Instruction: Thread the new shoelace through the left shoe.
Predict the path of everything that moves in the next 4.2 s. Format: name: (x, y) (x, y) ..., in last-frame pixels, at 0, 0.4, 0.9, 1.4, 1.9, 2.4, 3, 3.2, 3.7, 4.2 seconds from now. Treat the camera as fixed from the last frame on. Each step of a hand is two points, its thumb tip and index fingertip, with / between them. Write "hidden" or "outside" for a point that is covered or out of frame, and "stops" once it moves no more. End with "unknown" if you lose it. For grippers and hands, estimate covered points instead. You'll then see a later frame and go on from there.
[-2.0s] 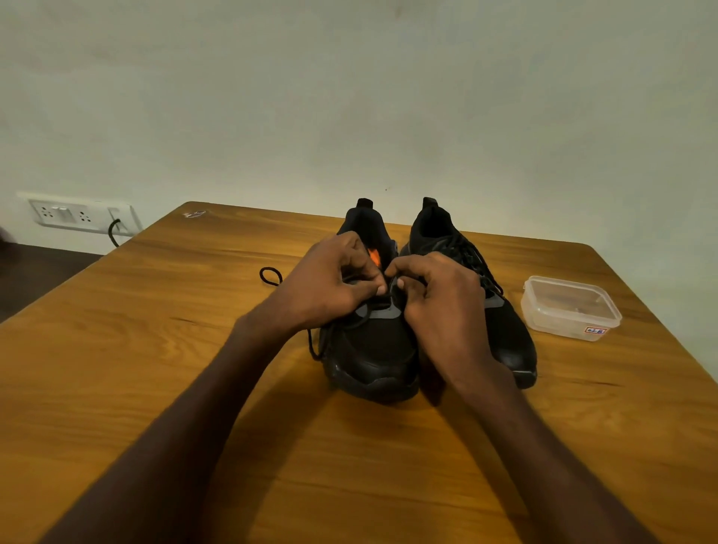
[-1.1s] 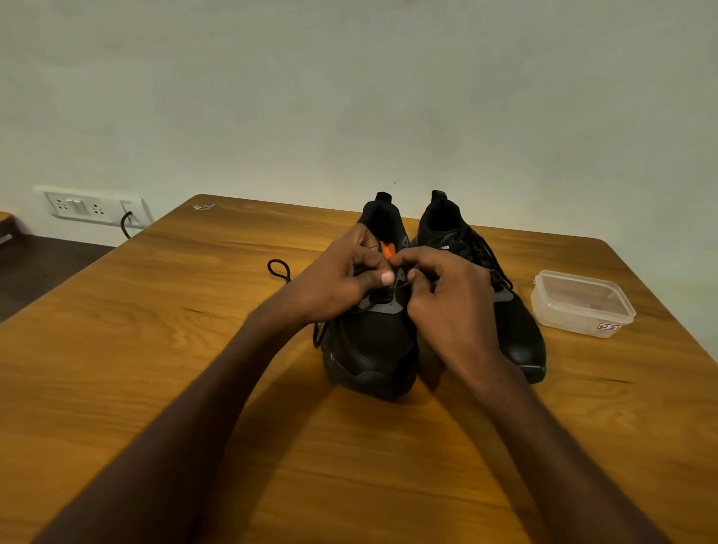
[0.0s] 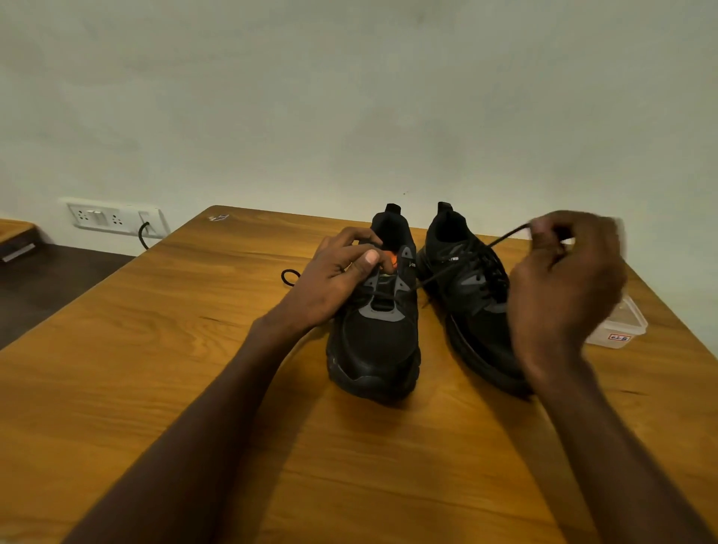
black shoe with orange tongue tab: (379, 314) (380, 313) (381, 316) (381, 315) (392, 315) stops
black shoelace: (424, 282) (420, 286) (427, 282) (426, 283) (422, 286) (392, 280) (409, 258) (387, 247) (393, 266) (392, 254)
left hand: (374, 249)/(391, 267) (368, 237)/(392, 264) (365, 233)/(392, 268) (365, 233)/(392, 270) (386, 254)/(396, 267) (388, 265)/(370, 284) (372, 242)/(378, 225) (338, 218)/(342, 211) (387, 253)/(393, 242) (379, 247)/(382, 249)
right hand: (546, 227)/(544, 223) (470, 253)/(466, 248) (508, 244)/(506, 246) (482, 250)/(485, 255) (431, 273)/(433, 276) (418, 291)/(397, 274) (469, 236)/(459, 224) (485, 249)/(489, 238) (407, 279)/(410, 232) (440, 263)/(459, 211)

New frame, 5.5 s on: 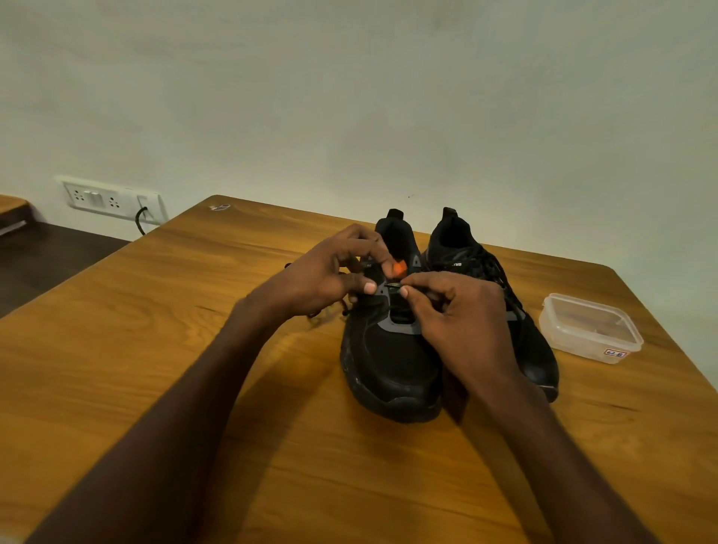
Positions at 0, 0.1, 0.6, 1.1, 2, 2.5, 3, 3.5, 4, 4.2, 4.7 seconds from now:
black shoelace: (394, 286) (396, 285) (396, 293) (396, 293) (377, 295) (376, 280) (377, 297) (360, 278) (343, 255) (345, 277) (373, 299)
left hand: (377, 286)/(390, 275) (378, 288)/(391, 276) (378, 291)/(385, 278) (381, 303)/(384, 282) (375, 294)/(373, 287) (364, 260)/(369, 259) (380, 302)/(374, 293) (368, 269)/(364, 261) (327, 214)/(327, 226) (353, 242)/(351, 244) (371, 292)/(372, 282)
right hand: (406, 289)/(404, 269) (409, 291)/(403, 272) (406, 294)/(396, 285) (402, 293)/(401, 275) (430, 280)/(428, 259) (385, 306)/(402, 262) (383, 302)/(410, 254) (382, 305)/(409, 257) stops

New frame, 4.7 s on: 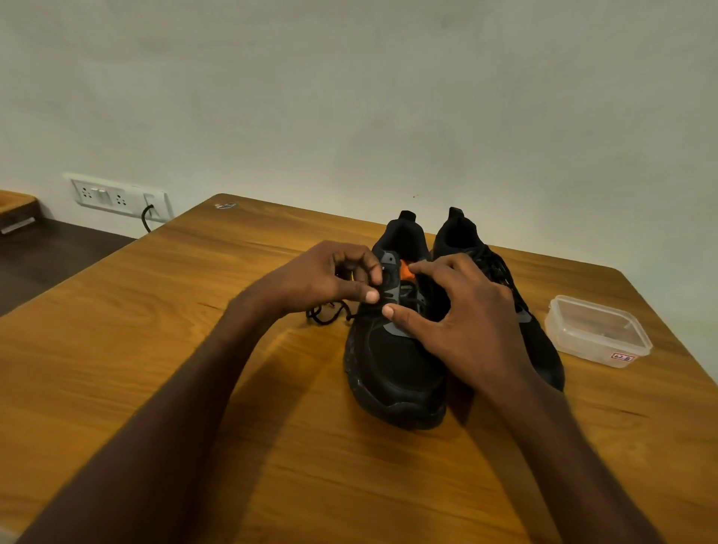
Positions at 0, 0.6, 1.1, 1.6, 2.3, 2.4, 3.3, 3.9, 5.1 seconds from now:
black shoe with orange tongue tab: (393, 331) (375, 338) (387, 330) (411, 327) stops
black shoelace: (376, 298) (357, 302) (354, 281) (361, 286) (442, 271) (436, 255) (427, 274) (361, 290) (397, 291)
left hand: (374, 292)/(375, 282) (366, 280)/(375, 283) (349, 272)/(357, 256) (362, 242)/(370, 239) (391, 248)/(377, 281) (378, 235)/(358, 281) (418, 275)/(427, 283) (355, 225)/(355, 245) (402, 282)/(405, 276)
right hand: (387, 305)/(412, 259) (370, 318)/(368, 287) (367, 315)/(369, 312) (388, 327)/(383, 311) (515, 243)/(540, 220) (532, 245)/(562, 220) (453, 278)/(455, 269) (443, 275)/(441, 258) (428, 302)/(407, 271)

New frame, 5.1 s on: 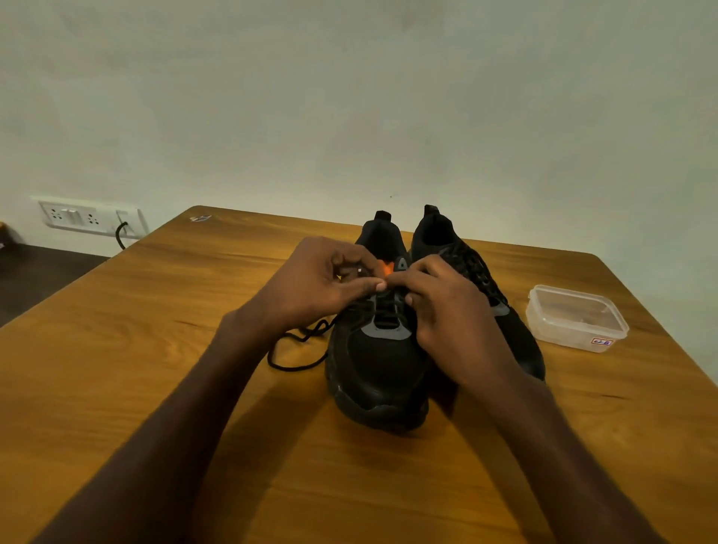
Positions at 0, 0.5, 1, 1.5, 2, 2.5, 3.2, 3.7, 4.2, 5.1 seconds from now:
black shoelace: (374, 294) (396, 295) (393, 295) (394, 298) (392, 299) (397, 298) (397, 296) (390, 297) (404, 290) (414, 288)
left hand: (378, 285)/(381, 279) (392, 290)/(397, 287) (394, 289)/(395, 294) (392, 295)/(396, 299) (384, 296)/(395, 298) (394, 279)/(386, 276) (372, 261)/(385, 268) (369, 260)/(383, 269) (368, 260)/(384, 270) (377, 285)/(383, 266)
right hand: (406, 303)/(383, 273) (416, 292)/(399, 274) (413, 290)/(396, 269) (414, 291)/(397, 270) (415, 287)/(397, 266) (404, 291)/(401, 293) (406, 294)/(398, 280) (393, 291)/(399, 281) (424, 270)/(428, 257) (444, 273)/(442, 263)

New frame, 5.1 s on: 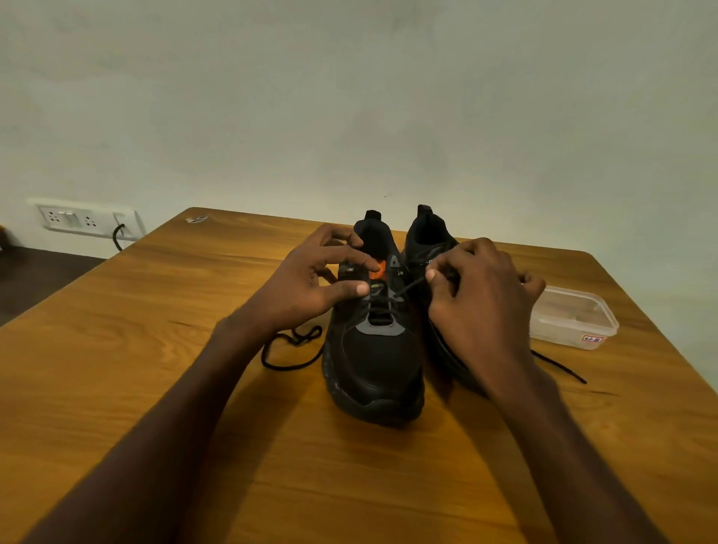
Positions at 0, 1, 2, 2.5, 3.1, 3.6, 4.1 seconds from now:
black shoelace: (406, 287) (348, 277) (351, 334) (346, 341) (394, 277) (369, 259) (372, 266)
left hand: (369, 284)/(375, 265) (334, 231)/(336, 265) (334, 233)/(334, 232) (349, 247)/(353, 260) (368, 286)/(379, 279) (352, 251)/(354, 271) (359, 265)/(370, 248)
right hand: (435, 273)/(433, 262) (403, 284)/(381, 264) (444, 270)/(444, 251) (352, 331)/(352, 327) (425, 249)/(423, 246) (423, 265)/(430, 238) (403, 272)/(396, 251)

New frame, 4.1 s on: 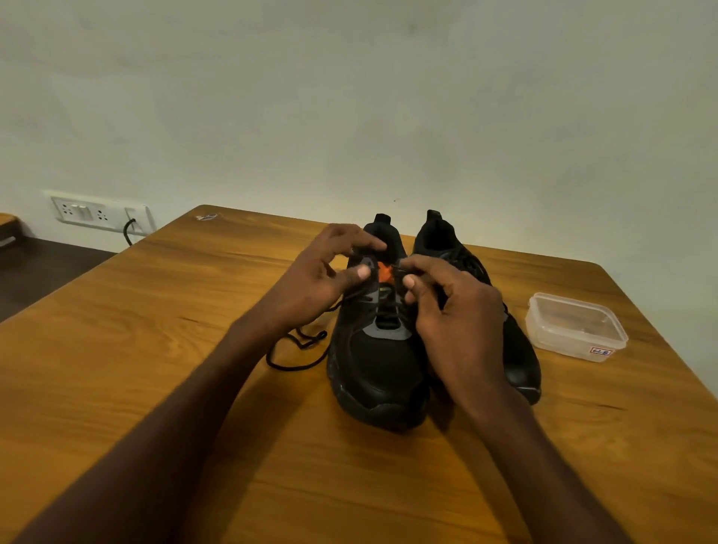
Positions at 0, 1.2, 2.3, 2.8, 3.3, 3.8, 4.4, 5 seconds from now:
black shoe with orange tongue tab: (380, 331) (372, 351) (369, 352) (366, 347) stops
black shoelace: (381, 269) (372, 303) (378, 302) (339, 292) (327, 285) (341, 295) (348, 287) (339, 287)
left hand: (367, 267)/(379, 251) (362, 289)/(365, 272) (368, 301)/(367, 290) (351, 274)/(347, 273) (340, 227)/(347, 241) (340, 243)/(338, 251) (355, 257)/(353, 265) (348, 255)/(349, 262)
right hand: (412, 276)/(405, 255) (384, 295)/(382, 280) (382, 302)/(376, 290) (357, 307)/(382, 268) (354, 310)/(382, 265) (348, 319)/(384, 262) (346, 319)/(383, 261) (346, 325)/(386, 259)

